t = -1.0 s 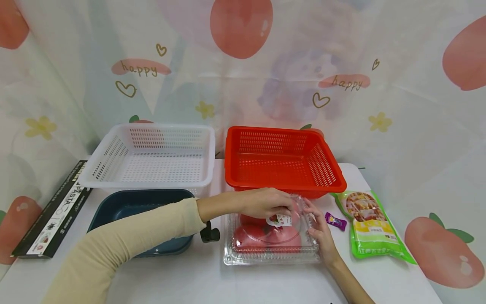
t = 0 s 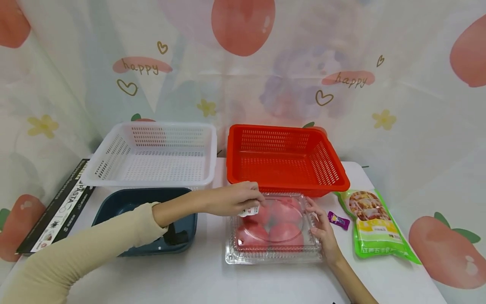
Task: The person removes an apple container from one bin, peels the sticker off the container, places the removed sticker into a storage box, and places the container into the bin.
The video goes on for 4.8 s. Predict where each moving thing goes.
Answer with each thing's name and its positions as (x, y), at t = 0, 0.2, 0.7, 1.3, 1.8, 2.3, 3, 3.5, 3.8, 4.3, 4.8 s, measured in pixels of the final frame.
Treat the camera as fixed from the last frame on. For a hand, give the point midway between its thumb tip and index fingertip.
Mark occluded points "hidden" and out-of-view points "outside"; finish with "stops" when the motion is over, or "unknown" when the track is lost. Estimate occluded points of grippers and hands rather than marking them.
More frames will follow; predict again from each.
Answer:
white fruit label sticker: (249, 210) (229, 213) (192, 214) (154, 218) (151, 225) stops
left hand: (269, 208) (249, 210) (214, 211) (174, 211) (169, 221) (170, 224) (169, 227) (166, 224) (162, 222) (163, 217) (182, 208)

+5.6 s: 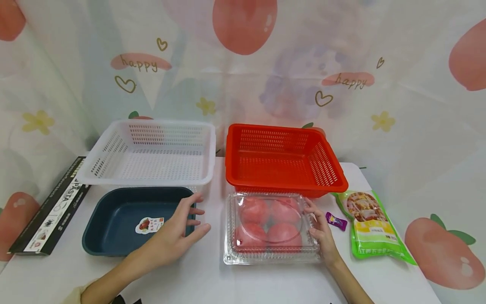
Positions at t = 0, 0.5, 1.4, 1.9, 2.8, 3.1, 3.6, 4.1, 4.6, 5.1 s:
clear plastic container of apples: (271, 229) (271, 229) (271, 229) (272, 229) (271, 229) (271, 228) (271, 229) (269, 233) (268, 227) (264, 216)
left hand: (217, 210) (242, 220) (246, 216) (246, 216) (245, 215) (244, 215) (247, 214) (245, 215) (239, 208) (236, 198)
right hand: (314, 216) (313, 216) (315, 214) (316, 214) (315, 211) (315, 211) (314, 210) (316, 212) (316, 207) (314, 200)

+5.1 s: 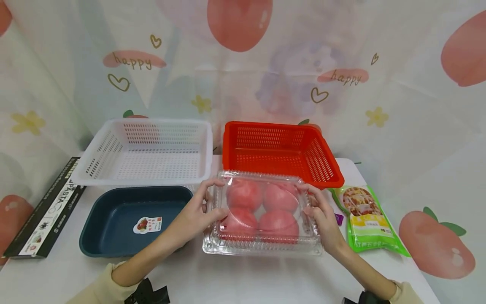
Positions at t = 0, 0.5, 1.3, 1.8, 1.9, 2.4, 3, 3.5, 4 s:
clear plastic container of apples: (263, 214) (266, 199) (279, 160) (285, 146) (285, 146) (281, 144) (279, 148) (275, 152) (274, 157)
left hand: (234, 197) (237, 185) (255, 144) (262, 129) (262, 128) (262, 129) (261, 137) (260, 139) (260, 144)
right hand: (311, 197) (313, 182) (325, 147) (328, 130) (327, 128) (320, 129) (313, 134) (308, 139) (306, 145)

